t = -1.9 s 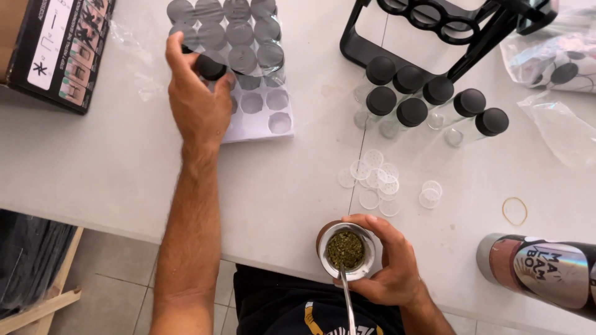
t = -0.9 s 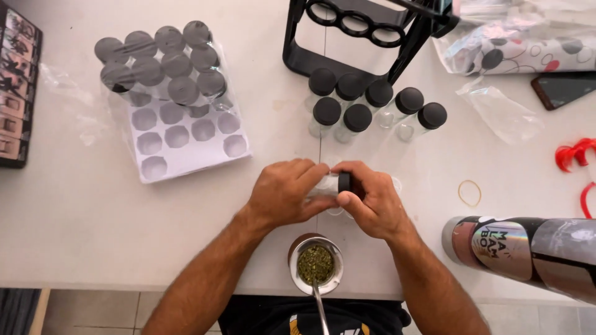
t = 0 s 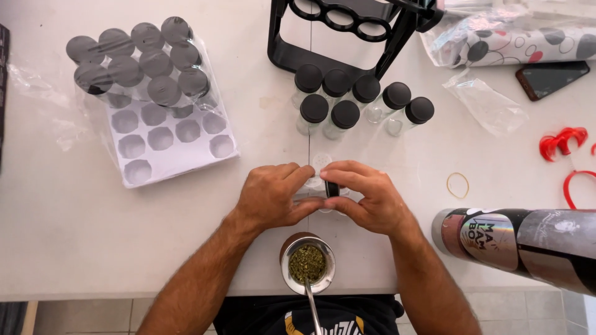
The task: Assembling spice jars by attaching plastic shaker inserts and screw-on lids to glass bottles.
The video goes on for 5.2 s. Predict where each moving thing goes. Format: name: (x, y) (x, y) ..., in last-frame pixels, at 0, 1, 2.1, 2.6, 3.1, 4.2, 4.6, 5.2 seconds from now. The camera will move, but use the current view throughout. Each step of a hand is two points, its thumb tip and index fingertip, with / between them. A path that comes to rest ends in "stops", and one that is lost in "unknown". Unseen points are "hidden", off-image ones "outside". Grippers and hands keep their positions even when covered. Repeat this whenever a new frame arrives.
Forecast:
glass spice jar: (309, 187) (303, 170) (313, 175) (313, 175) (307, 173) (310, 182) stops
black screw-on lid: (332, 184) (361, 151) (361, 151) (361, 151) (361, 151) (333, 175) (333, 180) (334, 181)
clear plastic shaker insert: hidden (331, 184) (323, 160) (323, 160) (324, 167) (325, 176) hidden hidden
left hand: (325, 201)/(313, 175) (318, 183)/(303, 160) (317, 179)/(325, 167) (322, 178)/(330, 169) (327, 191)/(310, 156) (332, 199)/(317, 165) (329, 202)/(319, 166) (327, 202)/(318, 166)
right hand: (325, 201)/(323, 176) (326, 191)/(327, 176) (291, 209)/(327, 150) (303, 190)/(323, 153) (347, 160)/(368, 136) (336, 188)/(338, 159) (332, 197)/(335, 171) (335, 195)/(339, 159)

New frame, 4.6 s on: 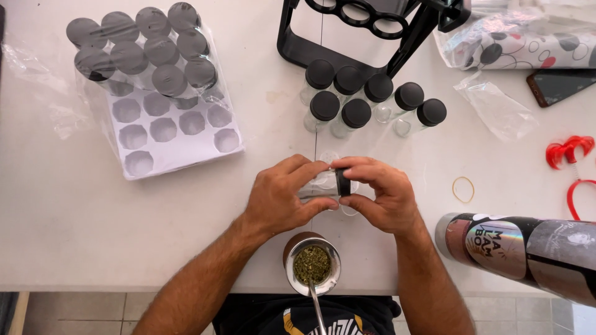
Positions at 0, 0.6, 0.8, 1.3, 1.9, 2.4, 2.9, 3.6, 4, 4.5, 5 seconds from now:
glass spice jar: (319, 183) (319, 184) (319, 183) (327, 186) (383, 147) stops
black screw-on lid: (343, 181) (344, 182) (344, 181) (352, 184) (406, 144) (401, 133) stops
glass spice jar: (183, 99) (183, 99) (183, 99) (183, 99) (183, 99) (183, 99) (179, 104) (250, 154) (324, 184) (316, 197) (317, 194)
black screw-on lid: (169, 80) (169, 80) (169, 80) (169, 80) (169, 80) (169, 80) (166, 82) (276, 140) (346, 183) (341, 194) (342, 192)
left hand: (338, 203)/(328, 166) (335, 203)/(327, 166) (336, 203)/(327, 165) (334, 206)/(336, 170) (330, 188)/(322, 146) (305, 172)/(300, 167) (188, 101)/(146, 89) (273, 156)/(253, 129) (335, 203)/(330, 169) (336, 211)/(324, 179) (334, 207)/(324, 179)
right hand: (341, 198)/(345, 171) (344, 197)/(349, 159) (341, 201)/(349, 157) (347, 204)/(343, 165) (384, 153)/(420, 130) (379, 148)/(416, 124) (340, 183)/(348, 181) (338, 183)/(343, 174) (336, 197)/(340, 167) (333, 208)/(330, 181) (336, 208)/(337, 169)

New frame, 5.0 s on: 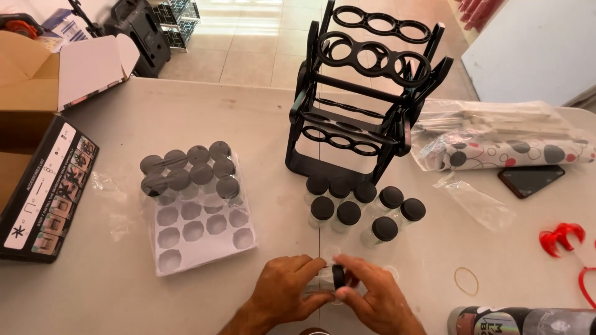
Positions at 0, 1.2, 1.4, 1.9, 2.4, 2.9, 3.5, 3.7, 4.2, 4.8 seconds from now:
glass spice jar: (319, 280) (301, 261) (303, 259) (303, 258) (308, 263) (309, 263) (309, 263) (308, 261) (310, 264) (315, 265)
black screw-on lid: (339, 276) (352, 251) (355, 249) stops
clear plastic shaker insert: hidden hidden hidden hidden hidden hidden hidden hidden (345, 257) (327, 255)
left hand: (335, 293)/(325, 266) (316, 277)/(316, 260) (316, 276)/(315, 261) (317, 275)/(316, 256) (322, 280)/(318, 258) (325, 281)/(316, 257) (324, 280)/(316, 255) (324, 279)/(315, 254) (327, 282)/(318, 255) (323, 277)/(321, 254)
right hand: (335, 293)/(335, 256) (346, 266)/(354, 260) (351, 262)/(358, 257) (333, 291)/(334, 272) (332, 281)/(330, 275) (327, 281)/(329, 279) (330, 305)/(322, 277) (340, 299)/(331, 275) (353, 270)/(347, 250) (329, 280)/(332, 250)

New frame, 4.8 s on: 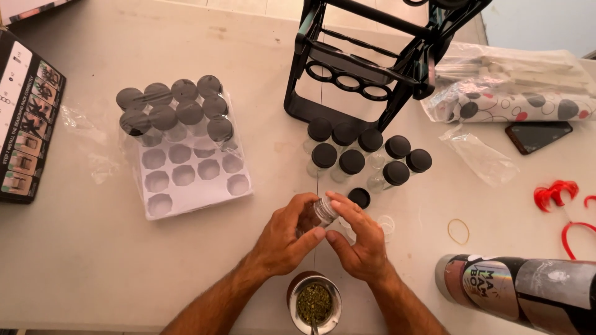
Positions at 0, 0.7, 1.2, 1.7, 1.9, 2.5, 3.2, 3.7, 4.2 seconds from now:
black screw-on lid: (359, 198) (359, 198) (359, 198) (355, 202) (363, 202) (343, 218) (339, 220) (338, 217) (341, 216)
clear plastic shaker insert: (329, 206) (335, 208) (324, 199) (318, 199) (322, 201) hidden hidden hidden hidden
left hand: (324, 228)/(322, 205) (328, 233)/(332, 209) (324, 224)/(318, 194) (321, 226)/(313, 193) (323, 229)/(317, 196) (329, 234)/(328, 199) (328, 242)/(325, 208) (328, 235)/(325, 203) (331, 236)/(329, 206)
right hand: (330, 231)/(334, 201) (314, 238)/(339, 203) (319, 244)/(350, 188) (345, 211)/(355, 192) (360, 214)/(368, 182) (344, 232)/(345, 209) (335, 238)/(335, 205) (334, 235)/(337, 200) (335, 231)/(338, 205)

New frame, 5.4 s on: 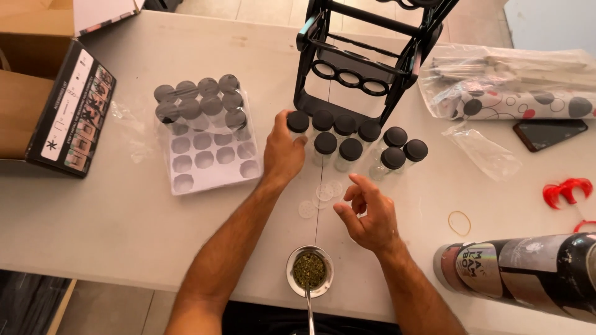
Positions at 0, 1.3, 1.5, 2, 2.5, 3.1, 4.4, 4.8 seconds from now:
glass spice jar: (241, 134) (236, 133) (234, 135) (230, 139) (232, 154) (334, 195) (325, 190) (308, 178)
black screw-on lid: (236, 119) (229, 117) (226, 121) (224, 125) (233, 135) (354, 184) (355, 172) (355, 174)
left hand: (306, 141)/(294, 115) (235, 135)/(211, 105) (238, 132)/(210, 107) (237, 131)/(216, 112) (257, 149)/(225, 124) (335, 213)/(336, 173) (325, 195)/(321, 178) (318, 194)/(311, 165)
right hand: (337, 205)/(353, 176) (331, 207)/(342, 186) (331, 206)/(341, 185) (332, 205)/(342, 186) (332, 203)/(340, 185) (331, 203)/(348, 177) (347, 199)/(358, 181) (350, 191)/(355, 186)

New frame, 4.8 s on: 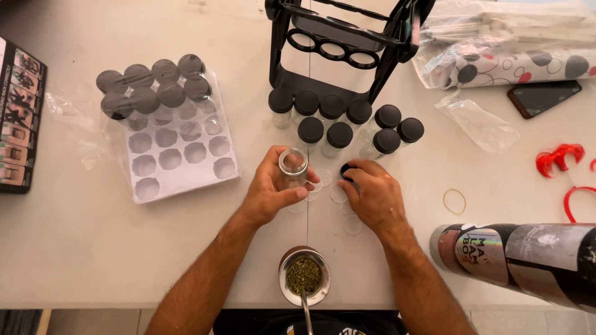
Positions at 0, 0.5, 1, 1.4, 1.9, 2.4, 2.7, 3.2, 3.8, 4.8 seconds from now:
glass spice jar: (293, 170) (299, 169) (304, 175) (318, 185) (324, 183) (325, 184) (328, 187) (330, 191) (333, 197) (321, 186)
black screw-on lid: (349, 172) (349, 161) (349, 161) (349, 161) (349, 161) (349, 161) (349, 161) (349, 161) (349, 161) (361, 170)
clear plastic shaker insert: hidden hidden (349, 182) (350, 173) (336, 169) (336, 171) (339, 173) (337, 176) (341, 182) (337, 175)
left hand: (307, 191)/(297, 157) (310, 192)/(305, 165) (320, 198)/(314, 167) (327, 208)/(326, 178) (326, 200)/(334, 180) (326, 198)/(337, 181) (328, 200)/(341, 185) (330, 205)/(344, 191) (335, 205)/(343, 198) (330, 206)/(325, 176)
right hand: (341, 180)/(347, 174) (331, 199)/(335, 179) (340, 189)/(343, 165) (356, 184)/(356, 172) (316, 217)/(340, 164) (306, 218)/(339, 163) (313, 205)/(340, 165) (318, 208)/(335, 169) (317, 213)/(334, 168) (355, 184)/(371, 167)

